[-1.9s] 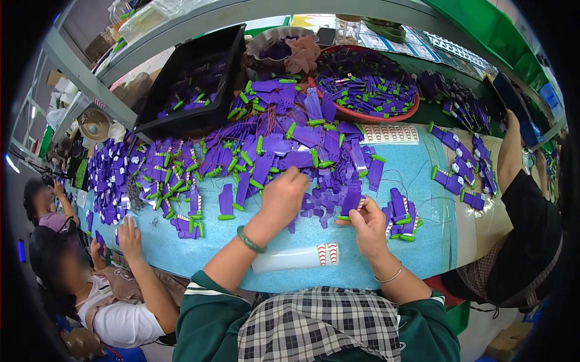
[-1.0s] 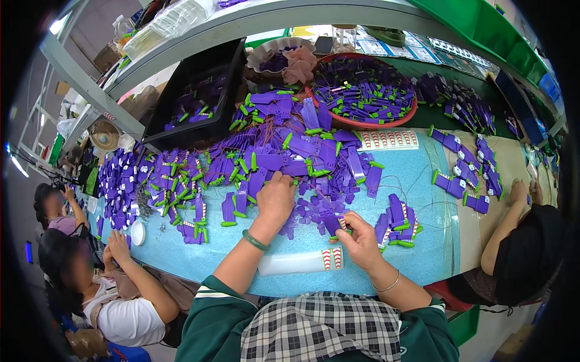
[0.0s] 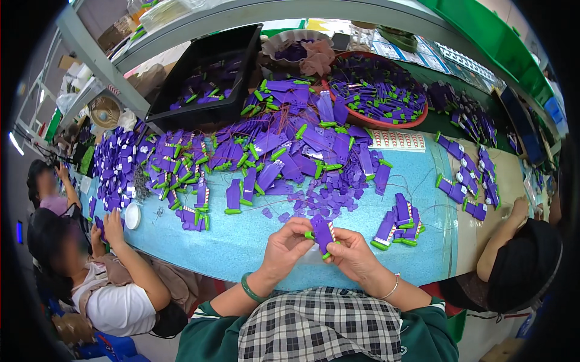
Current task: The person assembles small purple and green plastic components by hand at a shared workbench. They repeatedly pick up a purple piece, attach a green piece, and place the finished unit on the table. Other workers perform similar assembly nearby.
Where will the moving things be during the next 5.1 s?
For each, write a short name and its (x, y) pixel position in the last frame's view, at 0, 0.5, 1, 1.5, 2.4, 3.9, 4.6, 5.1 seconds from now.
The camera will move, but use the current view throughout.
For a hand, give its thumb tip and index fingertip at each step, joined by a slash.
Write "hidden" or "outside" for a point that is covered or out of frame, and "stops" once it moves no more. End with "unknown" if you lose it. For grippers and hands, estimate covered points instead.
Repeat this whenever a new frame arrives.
purple toy wing with green tip: (324, 237) (317, 243) (290, 251) (203, 232) (236, 226) (269, 239) (283, 238) (310, 251)
white sticker backing strip: (304, 255) (304, 255) (304, 255) (304, 255) (334, 238) (291, 265) (278, 265) (278, 265)
small purple plastic cap: hidden hidden hidden hidden hidden hidden (330, 226) (316, 246)
red and white striped sticker: (343, 253) (343, 253) (343, 253) (343, 253) hidden (327, 262) stops
red and white striped sticker: (332, 254) (332, 254) (332, 254) (332, 254) hidden (317, 262) stops
left hand: (311, 241)/(311, 231) (297, 246)/(298, 236) (295, 256)/(298, 247) (206, 229)/(209, 222) (231, 218)/(238, 212) (271, 235)/(275, 227) (286, 234)/(293, 230) (316, 256)/(316, 251)
right hand: (329, 246)/(321, 232) (328, 253)/(316, 239) (311, 260)/(301, 241) (303, 219)/(301, 210) (351, 248)/(355, 237) (326, 251)/(326, 242) (329, 229)/(328, 224) (318, 250)/(322, 246)

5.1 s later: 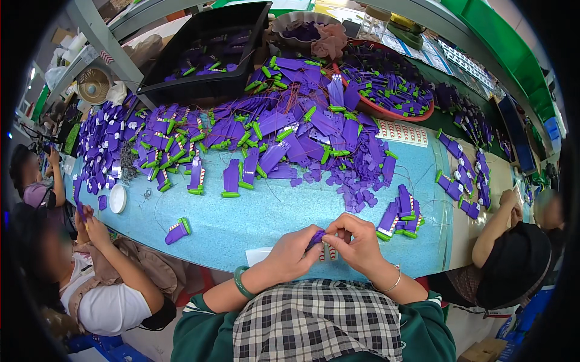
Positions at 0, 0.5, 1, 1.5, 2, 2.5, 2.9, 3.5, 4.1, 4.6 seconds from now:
purple toy wing with green tip: (315, 240) (319, 247) (387, 224) hidden hidden hidden hidden hidden hidden hidden
purple toy wing with green tip: hidden hidden hidden (205, 185) (302, 237) (299, 235) (299, 233) (300, 233) (298, 233) (308, 239)
red and white striped sticker: (333, 252) (333, 252) (333, 252) hidden hidden hidden hidden hidden hidden (325, 243)
left hand: (321, 245)/(320, 239) (327, 247)/(326, 253) (273, 168)/(269, 153) (221, 185)/(221, 174) (304, 245)/(306, 234) (303, 243)/(308, 235) (304, 241)/(309, 233) (304, 241)/(309, 234) (302, 241)/(308, 233) (318, 247)/(318, 243)
right hand: (324, 239)/(329, 234) (322, 239)/(327, 239) (379, 213)/(383, 201) (322, 254)/(325, 242) (320, 252)/(324, 244) (319, 249)/(321, 245) (319, 247)/(321, 242) (319, 245)/(320, 242) (320, 246)/(323, 243) (328, 241)/(329, 235)

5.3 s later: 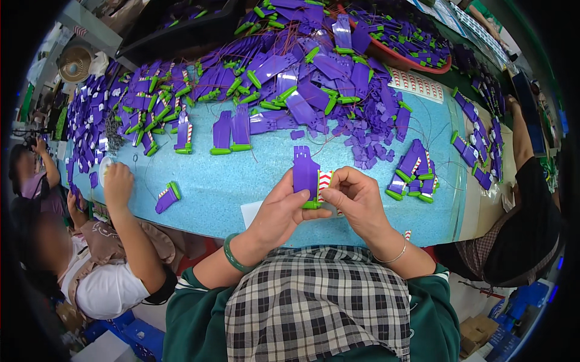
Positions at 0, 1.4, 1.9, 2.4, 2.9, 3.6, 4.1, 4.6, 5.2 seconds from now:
purple toy wing with green tip: (305, 177) (310, 185) (325, 202) (311, 207) (319, 224) (352, 174) (372, 155) (353, 180) (320, 179)
red and white striped sticker: (324, 184) (327, 190) (316, 202) (321, 201) (330, 222) (366, 179) (383, 156) (368, 179) (333, 177)
purple wing half with green tip: hidden hidden hidden hidden hidden hidden (335, 102) (252, 128) (299, 173)
purple toy wing with green tip: hidden hidden hidden hidden hidden hidden hidden (328, 211) (291, 207)
left hand: (307, 190)/(315, 167) (320, 204)/(326, 185) (325, 194)/(331, 219) (305, 204)/(306, 203) (305, 222)/(308, 224) (347, 180)/(345, 170) (340, 119)/(347, 111) (273, 134)/(269, 117) (289, 180)/(288, 163)
right hand: (322, 191)/(326, 188) (322, 193)/(333, 190) (309, 211)/(309, 193) (333, 187)/(321, 177) (309, 193)/(320, 208) (356, 182)/(360, 172) (372, 168)/(374, 148) (357, 191)/(362, 170) (327, 191)/(328, 169)

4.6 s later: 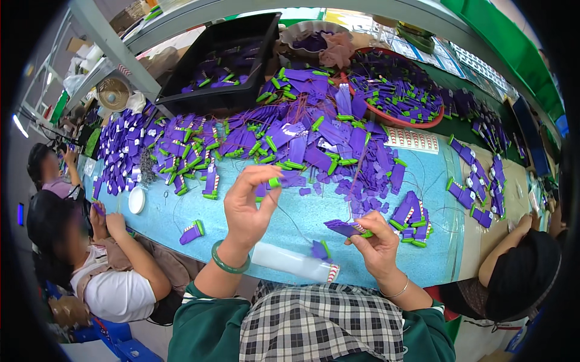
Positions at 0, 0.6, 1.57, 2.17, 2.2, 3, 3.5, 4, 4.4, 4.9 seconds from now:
purple toy wing with green tip: (346, 228) (320, 227) (301, 241) (230, 202) (237, 204) (328, 248) (378, 241) (405, 209) stops
red and white striped sticker: (359, 227) (329, 225) (312, 243) (244, 207) (250, 208) hidden hidden hidden hidden hidden
red and white striped sticker: (333, 273) (333, 273) (333, 273) (333, 273) (333, 273) (333, 273) (333, 273) (333, 273) (330, 265) (332, 244)
purple wing half with green tip: (266, 186) (302, 222) hidden hidden hidden hidden hidden hidden hidden hidden
purple toy wing with green tip: (319, 250) (293, 247) (293, 247) (293, 247) (293, 247) (293, 247) (304, 246) (299, 231) (310, 246) (314, 230)
small purple plastic cap: hidden hidden hidden (325, 257) (326, 257) (333, 243) hidden hidden hidden hidden
left hand: (282, 191)/(279, 179) (294, 227)/(293, 214) (313, 251)/(312, 242) (238, 199)/(240, 187) (243, 201)/(247, 190) (332, 253)/(329, 250) (316, 257)/(312, 238) (285, 240)/(293, 231) (315, 250)/(318, 236) (326, 245)/(325, 232)
right hand: (350, 238)/(353, 220) (325, 237)/(324, 219) (330, 245)/(329, 239) (330, 260)/(330, 255) (331, 260)/(330, 255) (332, 243)/(340, 241) (384, 224)/(388, 221) (334, 272)/(337, 262) (333, 261)/(333, 256) (341, 242)/(344, 235)

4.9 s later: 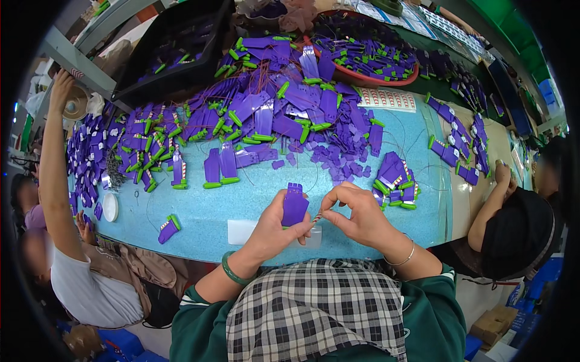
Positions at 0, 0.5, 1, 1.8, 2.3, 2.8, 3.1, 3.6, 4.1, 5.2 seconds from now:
red and white striped sticker: (316, 219) (319, 199) (311, 204) (319, 212) (299, 233) (309, 221) (319, 229) (317, 216) (349, 181) (311, 228)
purple toy wing with green tip: (294, 206) (291, 200) (292, 197) (300, 210) (303, 229) (295, 219) (304, 232) (308, 221) (343, 182) (305, 225)
purple wing half with green tip: hidden hidden hidden hidden hidden hidden (288, 127) (288, 127) (291, 126) (300, 222)
left hand: (309, 220)/(306, 206) (303, 210)/(307, 202) (300, 216)/(307, 189) (312, 222)/(319, 214) (315, 220)/(318, 240) (294, 229)/(292, 235) (292, 235)/(295, 241) (300, 226)/(300, 226) (280, 155)/(286, 149) (307, 236)/(309, 225)
right hand: (325, 215)/(328, 207) (316, 209)/(316, 199) (309, 211)/(315, 207) (311, 218)/(319, 204) (310, 218)/(299, 212) (305, 205)/(307, 212) (295, 209)/(298, 226) (328, 226)/(329, 232) (339, 194)/(334, 179) (321, 239)/(314, 222)

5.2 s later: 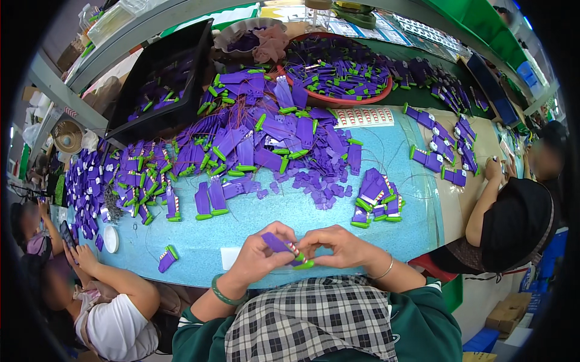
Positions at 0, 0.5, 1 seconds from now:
purple toy wing with green tip: (285, 249) (223, 225) (289, 229)
small purple plastic cap: hidden (318, 196) (297, 233)
left hand: (294, 257)/(294, 248) (233, 226)/(231, 220) (292, 232)/(292, 229)
right hand: (308, 260)/(299, 245) (320, 203)/(327, 198) (303, 231)/(303, 227)

